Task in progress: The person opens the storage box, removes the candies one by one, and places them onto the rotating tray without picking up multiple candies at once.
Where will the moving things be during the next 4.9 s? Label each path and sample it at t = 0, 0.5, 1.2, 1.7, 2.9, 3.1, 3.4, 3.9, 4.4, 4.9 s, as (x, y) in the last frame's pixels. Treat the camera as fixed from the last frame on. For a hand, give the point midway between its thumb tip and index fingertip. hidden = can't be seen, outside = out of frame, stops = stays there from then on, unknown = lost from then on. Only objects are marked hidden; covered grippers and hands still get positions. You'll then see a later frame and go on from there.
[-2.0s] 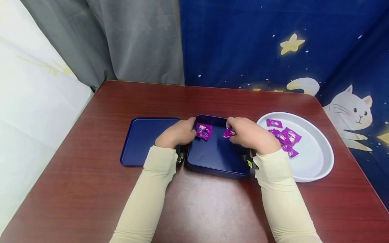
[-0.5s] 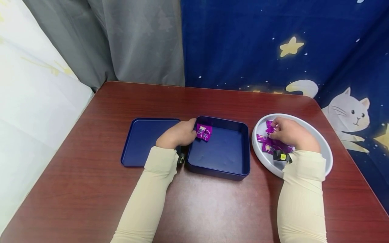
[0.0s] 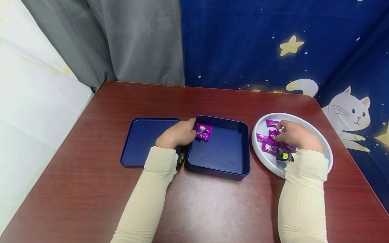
purple wrapped candy: (205, 135) (205, 135) (205, 135) (205, 135) (205, 135) (205, 135) (203, 135) (204, 136) (207, 138) (212, 140)
right hand: (273, 136) (271, 132) (265, 122) (250, 121) (206, 134) (201, 134) (197, 135) (200, 137) (204, 142) (210, 142)

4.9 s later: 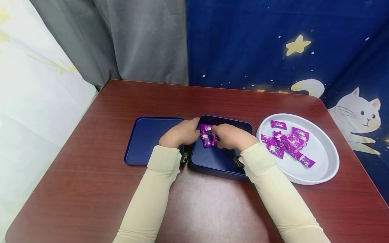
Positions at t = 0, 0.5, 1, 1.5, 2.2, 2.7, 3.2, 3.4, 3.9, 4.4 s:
purple wrapped candy: (215, 140) (220, 137) (233, 132) (251, 129) (274, 127) (277, 131) (281, 135) (281, 136) (280, 136) hidden
right hand: (213, 142) (216, 138) (229, 133) (247, 130) (268, 130) (273, 133) (277, 137) (277, 138) (277, 137) (272, 124)

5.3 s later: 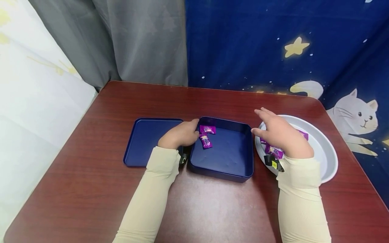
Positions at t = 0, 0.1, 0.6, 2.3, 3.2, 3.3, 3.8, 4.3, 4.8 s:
purple wrapped candy: (205, 141) (205, 141) (205, 141) (211, 143) (215, 143) (215, 143) (222, 137) (236, 133) (244, 131)
right hand: (251, 121) (247, 121) (222, 129) (209, 144) (211, 146) (212, 145) (219, 138) (233, 134) (240, 131)

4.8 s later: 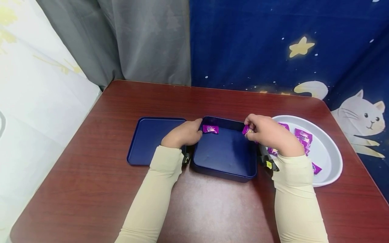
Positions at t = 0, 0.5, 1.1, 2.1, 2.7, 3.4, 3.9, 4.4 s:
purple wrapped candy: (247, 131) (250, 131) (255, 129) (278, 126) (279, 134) (278, 137) hidden hidden
right hand: (243, 131) (246, 131) (251, 129) (274, 129) (275, 137) (272, 131) (269, 122) (256, 119)

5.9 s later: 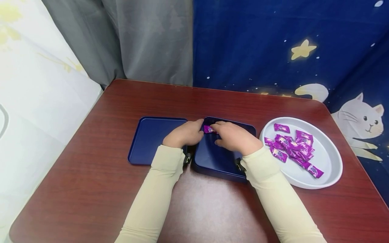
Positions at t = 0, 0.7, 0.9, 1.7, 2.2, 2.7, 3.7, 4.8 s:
purple wrapped candy: (210, 129) (209, 131) (211, 136) (213, 141) (217, 140) (226, 136) (273, 133) (289, 139)
right hand: (210, 134) (208, 139) (211, 142) (213, 144) (216, 142) (224, 139) (269, 136) (286, 143)

